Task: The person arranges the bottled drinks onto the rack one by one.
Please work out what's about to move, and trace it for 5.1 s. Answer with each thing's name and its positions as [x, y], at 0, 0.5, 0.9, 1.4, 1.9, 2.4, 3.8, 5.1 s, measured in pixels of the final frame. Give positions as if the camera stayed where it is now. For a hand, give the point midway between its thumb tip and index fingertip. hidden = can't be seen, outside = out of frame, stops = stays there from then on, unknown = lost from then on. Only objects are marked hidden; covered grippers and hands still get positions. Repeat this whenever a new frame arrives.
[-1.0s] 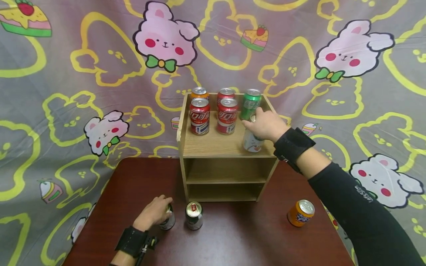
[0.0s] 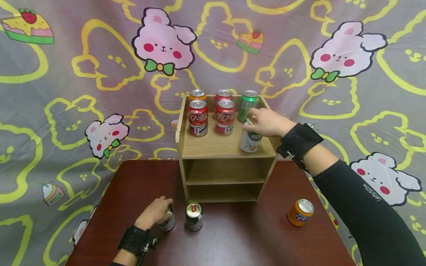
green and white drink can: [250, 137] [249, 136] [249, 135] [250, 134] [250, 132] [250, 130] [250, 124] [251, 122]
right hand: [245, 122] [245, 121] [244, 119] [245, 119] [246, 117] [245, 116] [246, 112] [248, 110]

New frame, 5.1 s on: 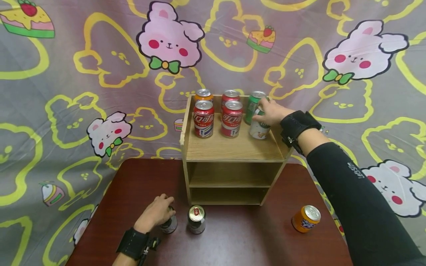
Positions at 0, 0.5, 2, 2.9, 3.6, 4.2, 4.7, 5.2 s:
right hand: [256, 111] [256, 111] [260, 107] [265, 132] [266, 162] [263, 184] [261, 200] [258, 213]

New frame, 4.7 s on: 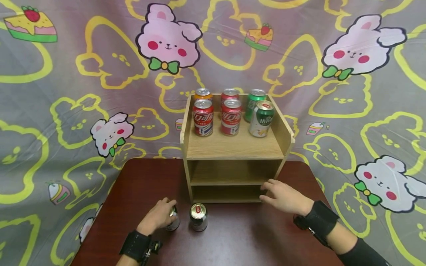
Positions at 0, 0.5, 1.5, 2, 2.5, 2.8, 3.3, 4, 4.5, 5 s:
green and white drink can: [171, 218] [171, 218] [171, 218] [171, 218] [171, 217] [174, 214] [182, 210] [195, 194] [204, 176] [205, 155]
left hand: [176, 212] [177, 213] [176, 215] [175, 215] [176, 213] [179, 210] [187, 206] [201, 190] [210, 170] [212, 148]
right hand: [261, 196] [258, 209] [260, 227] stops

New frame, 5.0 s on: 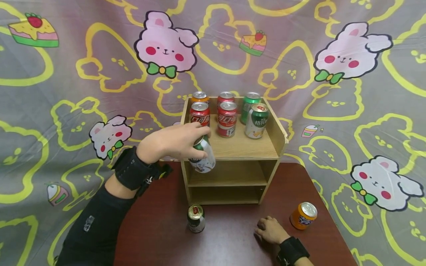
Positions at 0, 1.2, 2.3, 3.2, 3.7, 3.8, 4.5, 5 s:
green and white drink can: [202, 154] [200, 141] [199, 140] [200, 140] [202, 140] [202, 140] [200, 137] [199, 137]
left hand: [208, 149] [209, 133] [209, 130] [211, 130] [213, 128] [214, 128] [212, 123] [211, 127]

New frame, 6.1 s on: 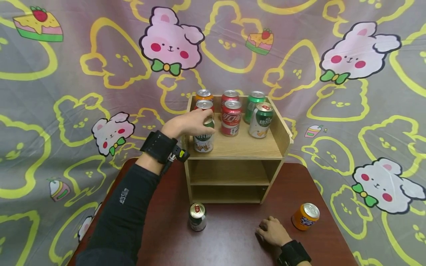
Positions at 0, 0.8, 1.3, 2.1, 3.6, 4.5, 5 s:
left hand: [215, 126] [216, 125] [217, 123] [216, 123] [189, 120] [175, 191] [184, 206]
right hand: [258, 231] [258, 231] [258, 231] [258, 231] [259, 231] [259, 232] [264, 224]

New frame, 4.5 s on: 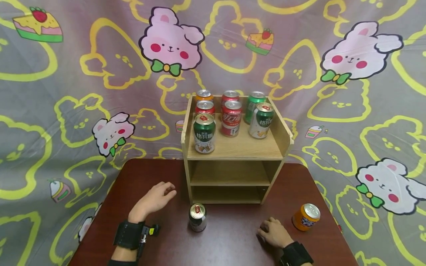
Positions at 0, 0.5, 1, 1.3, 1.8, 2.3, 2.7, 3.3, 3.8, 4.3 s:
left hand: [174, 191] [183, 207] [186, 210] [189, 210] [191, 213] [194, 212] [199, 212] stops
right hand: [259, 232] [264, 225] [274, 215] [283, 210] [293, 208] [304, 209] [305, 208] [303, 211] stops

